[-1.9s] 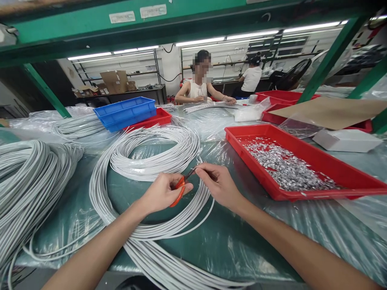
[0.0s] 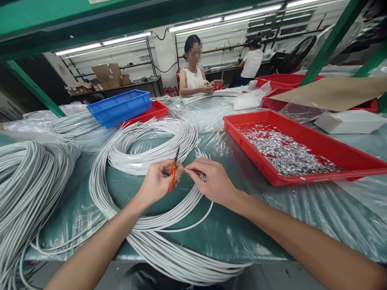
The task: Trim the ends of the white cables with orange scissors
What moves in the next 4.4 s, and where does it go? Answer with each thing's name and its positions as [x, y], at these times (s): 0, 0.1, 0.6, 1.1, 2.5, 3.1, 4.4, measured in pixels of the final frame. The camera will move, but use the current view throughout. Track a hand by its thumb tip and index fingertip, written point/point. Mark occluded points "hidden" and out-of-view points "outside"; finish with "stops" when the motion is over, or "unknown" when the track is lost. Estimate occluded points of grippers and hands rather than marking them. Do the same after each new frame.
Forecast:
white cable: [206, 215] [206, 215] [206, 216] [207, 219] [206, 218] [205, 216] [200, 209]
left hand: [186, 171]/[182, 172] [187, 169]/[183, 173] [184, 174]/[182, 175] [181, 175]/[178, 180] [185, 175]/[181, 178] [187, 172]/[180, 180] [187, 171]/[180, 181]

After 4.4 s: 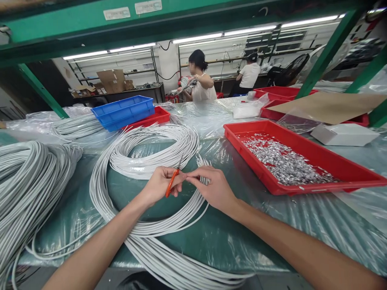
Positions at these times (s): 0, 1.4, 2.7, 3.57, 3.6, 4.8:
orange-handled scissors: [174, 176] [169, 172] [162, 166] [172, 175] [171, 176] [178, 184]
white cable: [202, 215] [201, 218] [201, 218] [201, 232] [202, 233] [203, 225]
left hand: [189, 176]/[182, 186] [182, 172]/[176, 178] [173, 160]/[173, 165] [182, 168]/[180, 174] [182, 168]/[180, 174] [191, 183]/[182, 190]
right hand: [188, 177]/[185, 181] [268, 129]/[269, 130] [202, 161]/[196, 157] [197, 163]/[197, 168] [194, 165]/[194, 171] [195, 164]/[192, 172]

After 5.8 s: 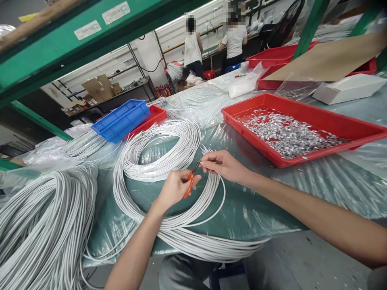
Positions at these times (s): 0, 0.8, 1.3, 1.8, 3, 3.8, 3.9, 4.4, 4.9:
orange-handled scissors: [191, 180] [186, 179] [184, 176] [183, 176] [186, 176] [188, 179] [188, 179] [189, 181] [189, 183]
left hand: [201, 178]/[194, 186] [198, 172]/[196, 179] [197, 170]/[195, 177] [194, 172]/[187, 182] [190, 173]/[182, 181] [197, 177]/[190, 186] [199, 178]/[192, 186] [204, 181]/[199, 189] [203, 181]/[206, 191]
right hand: [200, 163]/[202, 170] [202, 160]/[202, 169] [201, 171]/[200, 179] [199, 175]/[185, 165] [199, 163]/[193, 163] [199, 163]/[192, 163] [199, 163]/[192, 163] [200, 161]/[194, 164] [201, 160]/[195, 164]

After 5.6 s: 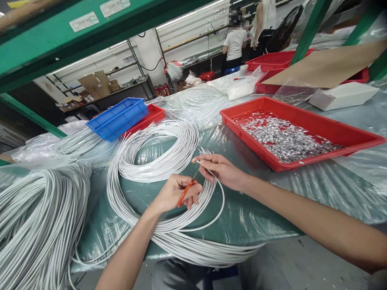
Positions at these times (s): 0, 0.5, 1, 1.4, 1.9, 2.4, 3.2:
orange-handled scissors: [189, 188] [184, 178] [179, 174] [183, 175] [172, 167] [181, 172] [180, 173]
white cable: [218, 216] [219, 215] [218, 216] [218, 214] [214, 216] [242, 242] hidden
left hand: [204, 188]/[199, 196] [191, 176]/[180, 184] [191, 171]/[193, 171] [194, 174]/[193, 172] [180, 166]/[181, 162] [185, 173]/[186, 169] [187, 174]/[187, 171]
right hand: [199, 161]/[193, 163] [200, 160]/[192, 162] [194, 171]/[185, 159] [196, 169]/[190, 166] [200, 159]/[202, 164] [330, 255]/[346, 278] unknown

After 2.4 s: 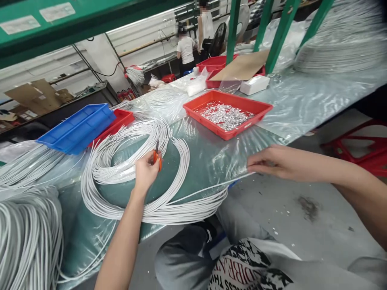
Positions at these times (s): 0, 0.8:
right hand: [248, 170]/[257, 179] outside

